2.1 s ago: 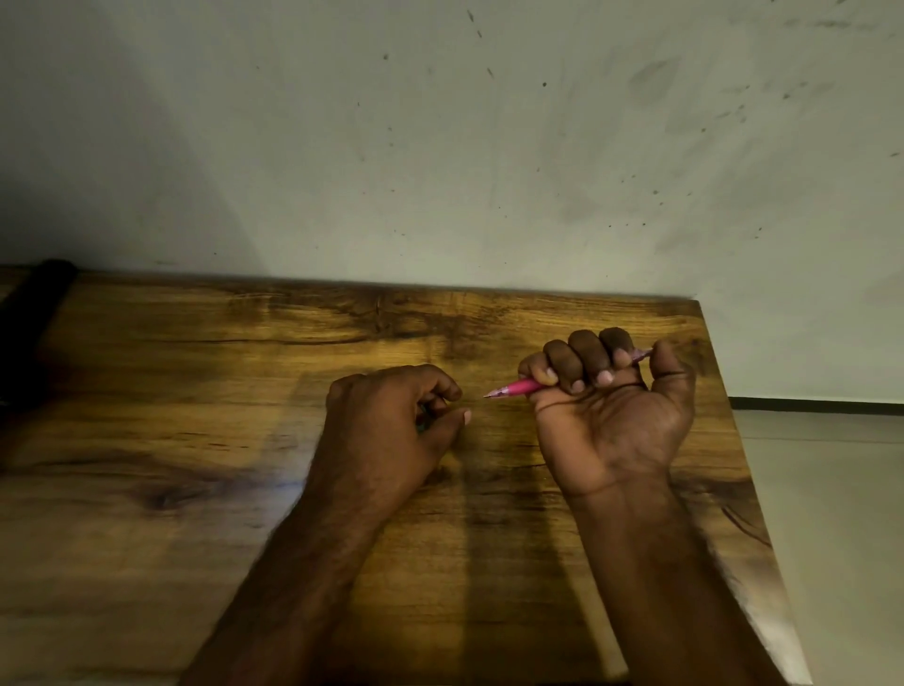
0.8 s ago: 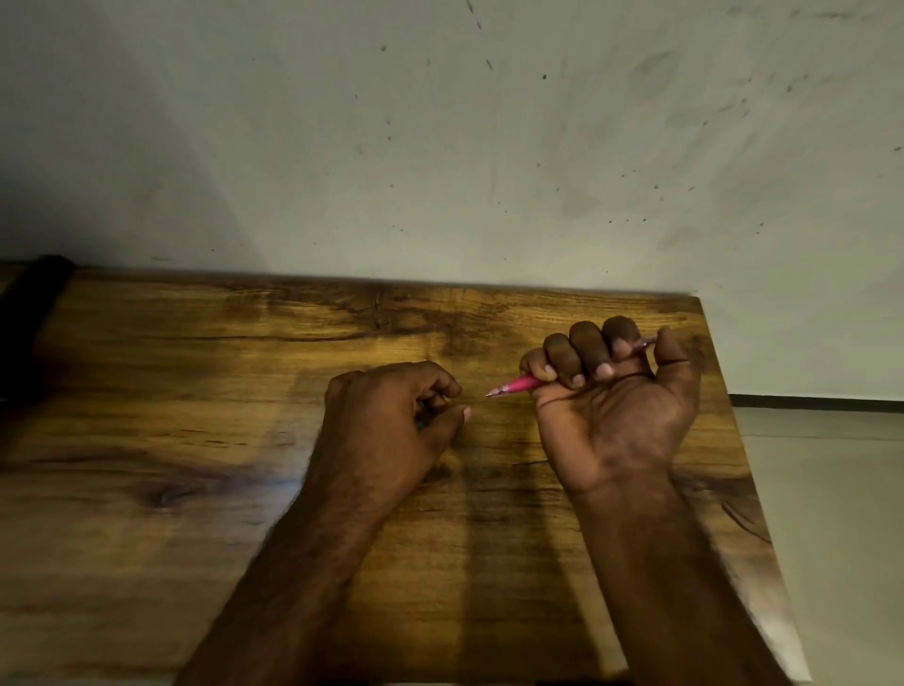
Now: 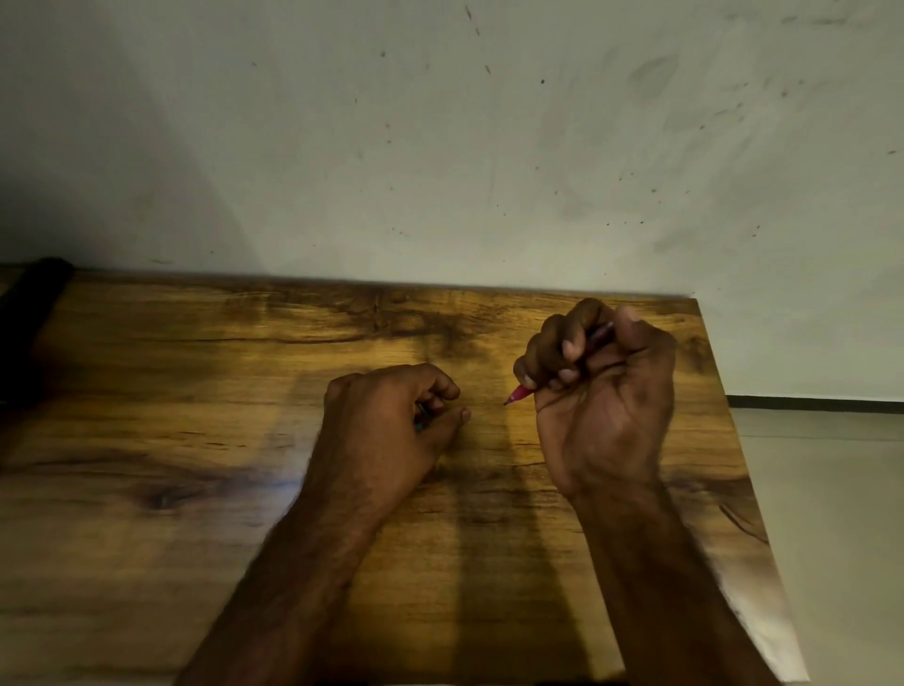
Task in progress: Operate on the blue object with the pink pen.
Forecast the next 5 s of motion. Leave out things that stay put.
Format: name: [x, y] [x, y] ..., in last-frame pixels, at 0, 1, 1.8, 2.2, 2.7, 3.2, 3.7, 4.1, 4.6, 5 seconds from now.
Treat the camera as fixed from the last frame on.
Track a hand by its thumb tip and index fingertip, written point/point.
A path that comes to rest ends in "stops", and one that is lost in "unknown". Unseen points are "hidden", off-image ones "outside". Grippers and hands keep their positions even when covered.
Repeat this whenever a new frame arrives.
right hand: [607, 309]/[563, 355] [624, 307]/[588, 354] [648, 326]/[622, 356] [658, 330]/[628, 355] [656, 332]/[627, 355] [655, 330]/[628, 355] [641, 312]/[605, 345] [568, 310]/[529, 361] [600, 304]/[558, 349] [592, 311]/[558, 355]

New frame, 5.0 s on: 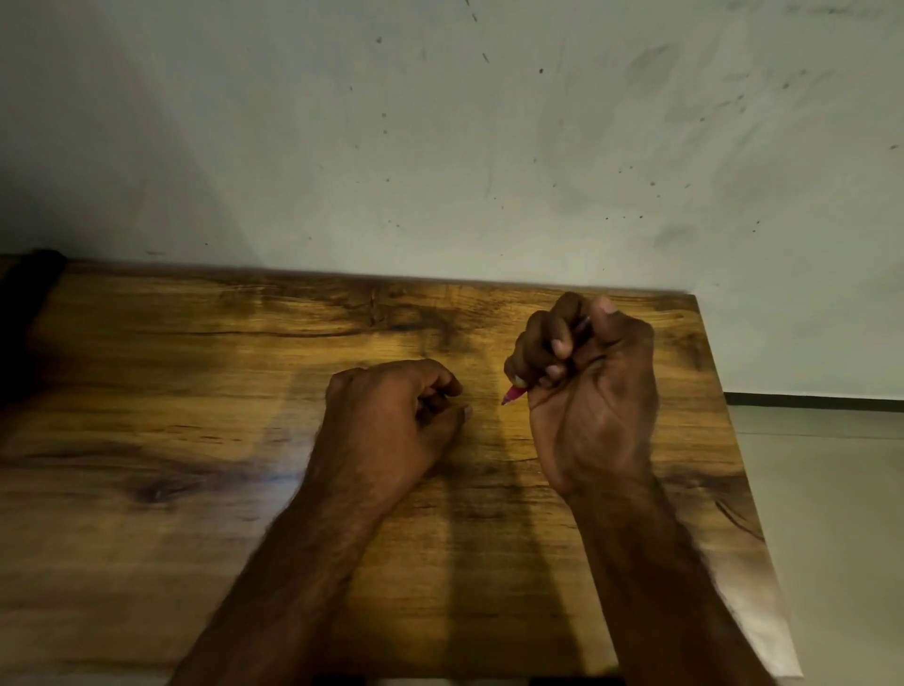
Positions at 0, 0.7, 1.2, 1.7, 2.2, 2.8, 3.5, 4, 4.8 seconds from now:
pink pen: [548, 359] [568, 364] [569, 368] [566, 370] [561, 370] [573, 368] [569, 373] [563, 370] [565, 366]
right hand: [590, 305]/[556, 350] [646, 319]/[613, 352] [650, 327]/[621, 355] [647, 331]/[619, 358] [642, 334]/[617, 359] [657, 332]/[625, 359] [649, 334]/[623, 362] [644, 338]/[616, 358] [650, 320]/[609, 358]

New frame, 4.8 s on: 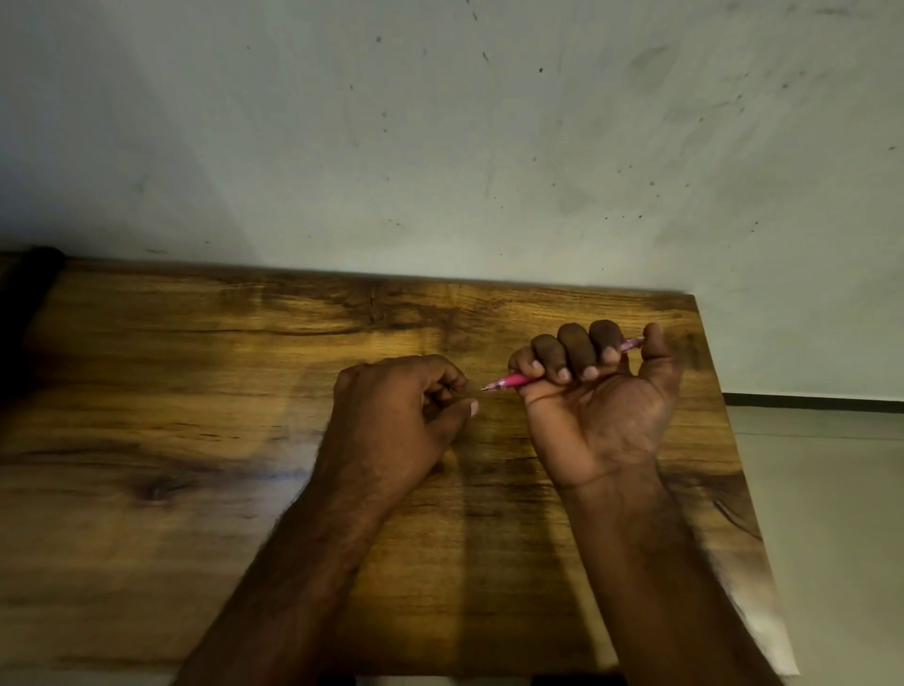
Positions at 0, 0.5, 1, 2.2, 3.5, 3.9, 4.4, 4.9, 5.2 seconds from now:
right hand: [648, 320]/[608, 357] [651, 326]/[607, 356] [645, 327]/[604, 357] [659, 333]/[613, 356] [658, 332]/[616, 360] [643, 303]/[591, 349] [631, 299]/[577, 346] [624, 303]/[578, 350] [644, 313]/[607, 350]

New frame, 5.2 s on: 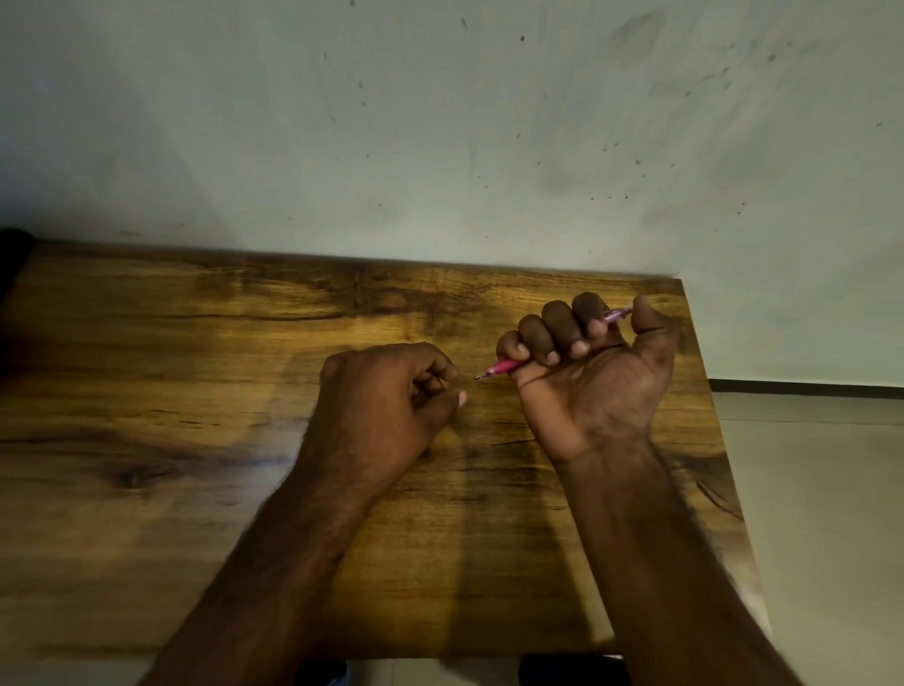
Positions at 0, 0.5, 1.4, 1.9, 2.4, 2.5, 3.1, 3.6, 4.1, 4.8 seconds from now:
left hand: [472, 387]/[460, 371] [473, 390]/[460, 374] [470, 386]/[457, 371] [469, 386]/[456, 370] [458, 368]/[455, 368] [459, 365]/[456, 366] [455, 355]/[455, 362] [454, 358]/[455, 365] [450, 363]/[454, 367] [453, 368]/[456, 365]
right hand: [629, 295]/[592, 332] [639, 307]/[599, 335] [640, 312]/[602, 339] [640, 310]/[602, 340] [650, 310]/[605, 338] [646, 309]/[605, 338] [643, 308]/[602, 331] [639, 309]/[600, 337] [639, 312]/[600, 343] [636, 317]/[602, 341]

